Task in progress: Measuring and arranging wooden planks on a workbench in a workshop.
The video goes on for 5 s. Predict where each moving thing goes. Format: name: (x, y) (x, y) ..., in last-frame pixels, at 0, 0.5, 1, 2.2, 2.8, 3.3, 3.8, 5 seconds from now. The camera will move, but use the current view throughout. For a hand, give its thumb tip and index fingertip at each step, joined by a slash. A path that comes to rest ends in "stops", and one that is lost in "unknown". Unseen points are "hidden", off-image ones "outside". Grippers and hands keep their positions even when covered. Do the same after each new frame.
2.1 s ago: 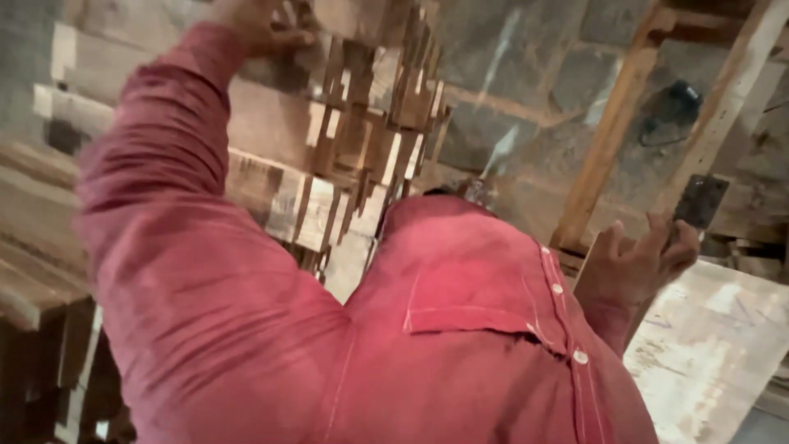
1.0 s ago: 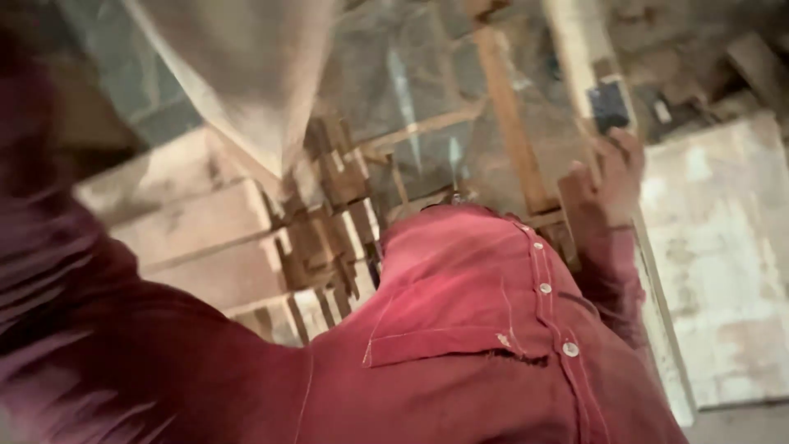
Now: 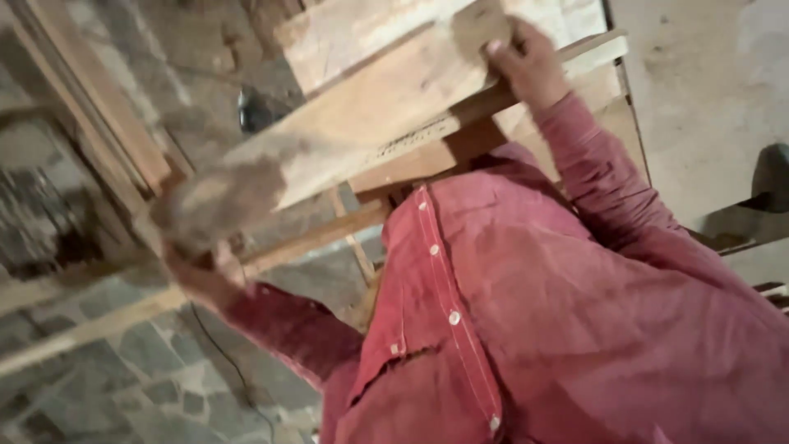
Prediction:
wooden plank with dark stain: (343, 133) (371, 95) (410, 83) (415, 82) (439, 87) (419, 74) (431, 69) (470, 86)
wooden saw sled with long fence: (450, 117) (450, 117) (450, 117) (450, 117) (450, 117) (450, 117) (412, 34) (445, 56)
wooden stop block with metal hinge: (278, 188) (278, 188) (294, 172) (278, 166) (284, 164) (269, 165) stops
left hand: (197, 252)/(191, 248) (208, 176)/(215, 181) (293, 164)/(247, 158) (285, 171)/(261, 156) (284, 165)/(258, 141) (399, 156)/(369, 82) (413, 133)/(399, 61) (451, 161)/(426, 113)
right hand: (491, 49)/(488, 33) (508, 66)/(520, 29) (402, 97)/(403, 52) (410, 83)/(418, 50) (421, 75)/(434, 42) (415, 82)/(428, 31) (445, 54)/(438, 26) (493, 100)/(488, 92)

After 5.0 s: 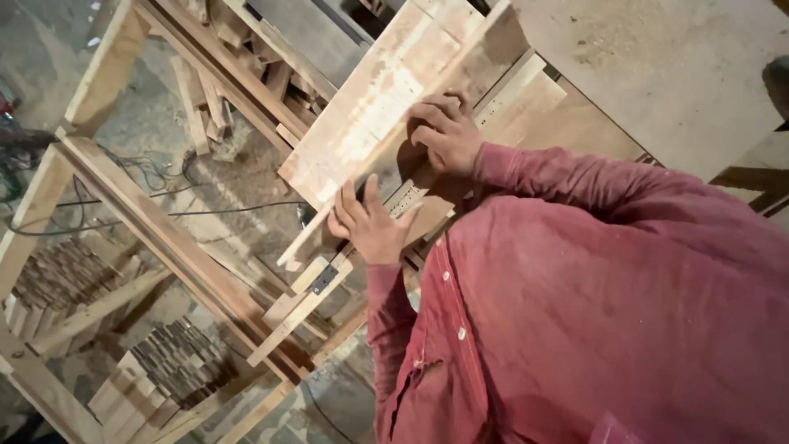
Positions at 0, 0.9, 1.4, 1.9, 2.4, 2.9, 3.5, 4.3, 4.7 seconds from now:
wooden plank with dark stain: (401, 138) (167, 187) (382, 147) (399, 155) (405, 142) (404, 143) (385, 163) (385, 143) (383, 130)
wooden saw sled with long fence: (376, 121) (328, 248) (328, 248) (328, 248) (328, 248) (328, 248) (328, 248) (364, 137) (377, 132)
wooden stop block with metal hinge: (318, 276) (296, 295) (284, 304) (285, 304) (283, 298) (278, 289) (298, 298) stops
left hand: (419, 205)/(371, 177) (357, 186)/(338, 168) (293, 294)/(267, 299) (289, 293)/(267, 293) (278, 285)/(270, 288) (275, 279)/(270, 279) (395, 226)/(356, 174) (397, 204)/(358, 161) (392, 180)/(352, 137)
right hand: (428, 140)/(416, 137) (309, 174)/(284, 76) (398, 194)/(348, 149) (409, 182)/(381, 146) (383, 193)/(371, 151) (341, 210)/(336, 161) (375, 180)/(371, 129) (389, 137)/(374, 119) (375, 108)/(366, 89)

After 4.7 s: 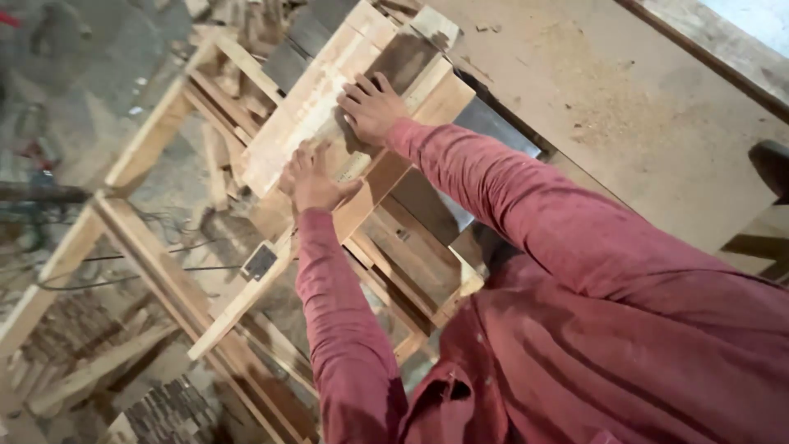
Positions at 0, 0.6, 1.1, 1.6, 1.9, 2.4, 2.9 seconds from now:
wooden plank with dark stain: (353, 133) (362, 169) (325, 148) (183, 148) (125, 33) outside hidden
wooden saw sled with long fence: (327, 117) (309, 147) (308, 182) (325, 176) (315, 189) (321, 166) (297, 183)
left hand: (360, 181)/(325, 139) (386, 215)/(342, 187) (316, 177)/(310, 179) (233, 182)/(207, 164) (187, 70)/(152, 47) outside unknown
right hand: (344, 113)/(337, 96) (376, 160)/(374, 147) (387, 192)/(381, 170) (391, 187)/(387, 165) (401, 176)/(393, 175) (401, 182)/(389, 176) (419, 150)/(411, 135)

